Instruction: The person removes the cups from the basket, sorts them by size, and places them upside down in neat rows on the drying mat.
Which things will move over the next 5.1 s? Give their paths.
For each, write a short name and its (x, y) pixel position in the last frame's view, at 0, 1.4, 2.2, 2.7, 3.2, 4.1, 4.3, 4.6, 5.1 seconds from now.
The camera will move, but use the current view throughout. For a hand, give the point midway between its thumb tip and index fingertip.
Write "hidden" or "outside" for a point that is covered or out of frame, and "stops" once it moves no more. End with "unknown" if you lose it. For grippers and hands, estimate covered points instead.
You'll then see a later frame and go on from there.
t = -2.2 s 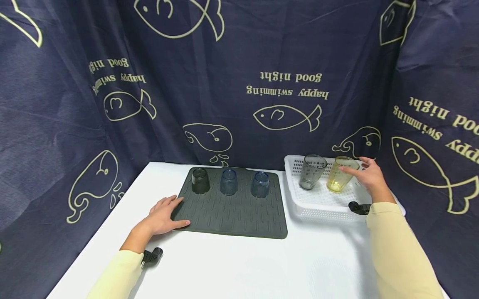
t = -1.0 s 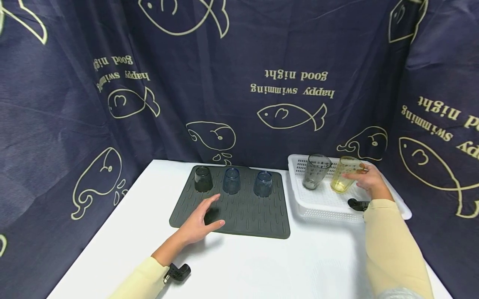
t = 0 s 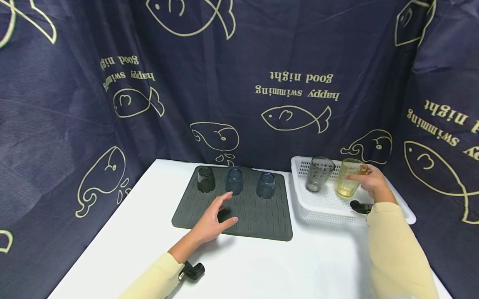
tall yellow glass: (350, 179) (340, 181) (303, 209) (286, 223) (277, 228) (277, 227) (275, 226) (273, 226) (270, 227)
left hand: (235, 206) (243, 202) (257, 213) (264, 220) (269, 224) (266, 225) (263, 224) (257, 223) (251, 224)
right hand: (356, 172) (341, 172) (305, 205) (286, 221) (276, 231) (277, 229) (282, 227) (287, 225) (287, 230)

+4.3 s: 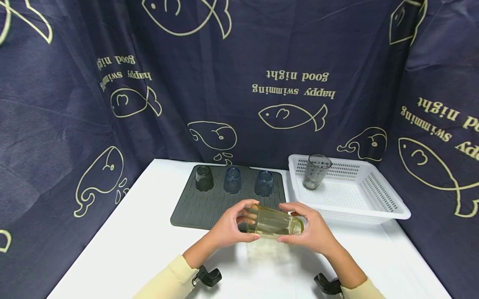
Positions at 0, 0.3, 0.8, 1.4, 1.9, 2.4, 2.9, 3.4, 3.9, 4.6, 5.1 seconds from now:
tall yellow glass: (273, 223) (271, 223) (268, 224) (266, 221) (256, 212) (250, 204) (245, 202) (239, 198) (235, 192) (225, 191) (218, 189)
left hand: (260, 221) (255, 220) (249, 222) (246, 218) (232, 209) (210, 206) (194, 207) (186, 210) (185, 211) unknown
right hand: (280, 224) (285, 222) (285, 226) (282, 224) (271, 213) (265, 205) (260, 202) (254, 198) (248, 192) (233, 181) (220, 177)

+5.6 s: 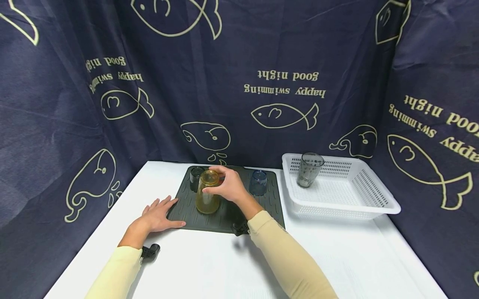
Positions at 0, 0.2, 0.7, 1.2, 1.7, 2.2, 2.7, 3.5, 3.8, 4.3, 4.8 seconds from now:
right hand: (206, 180) (204, 181) (203, 182) (202, 182) (203, 181) (202, 181) (202, 182) (202, 182) (202, 182) (203, 183) (211, 190)

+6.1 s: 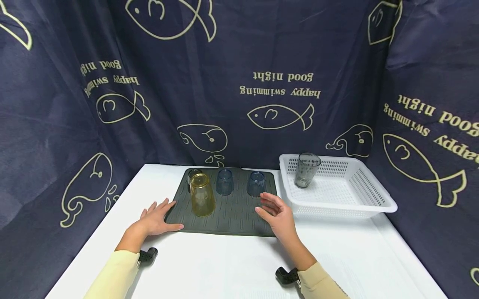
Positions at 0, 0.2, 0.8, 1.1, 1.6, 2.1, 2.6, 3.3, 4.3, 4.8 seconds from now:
right hand: (260, 202) (267, 200) (289, 186) (302, 176) (319, 160) (321, 151) (320, 152) (317, 157) (315, 162) (311, 165)

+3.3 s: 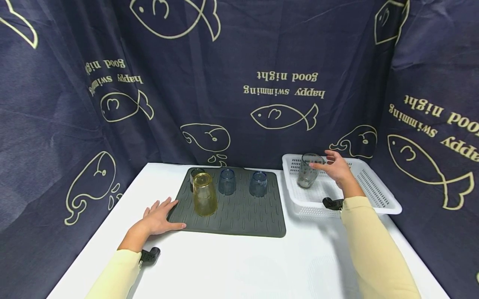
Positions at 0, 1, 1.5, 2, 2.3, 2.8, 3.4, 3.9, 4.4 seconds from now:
left hand: (180, 215) (185, 215) (200, 225) (213, 224) (220, 226) (224, 225) (228, 225) (231, 220) (239, 211)
right hand: (320, 158) (318, 162) (315, 165) (314, 166) (314, 166) (312, 165) (312, 162) (311, 165) (305, 169)

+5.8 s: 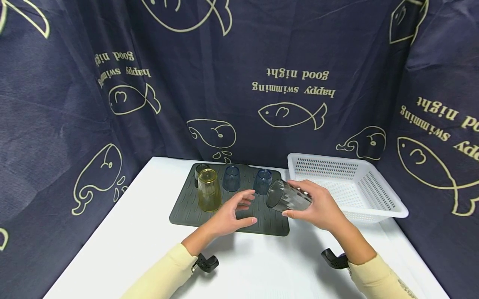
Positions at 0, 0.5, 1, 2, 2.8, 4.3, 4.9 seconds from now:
tall gray glass: (289, 198) (278, 211) (271, 215) (272, 216) (273, 216) (267, 208) (264, 204)
left hand: (256, 206) (261, 210) (264, 212) (265, 216) (256, 215) (233, 215) (203, 215)
right hand: (286, 199) (278, 212) (275, 219) (278, 217) (290, 218) (283, 210) (279, 206)

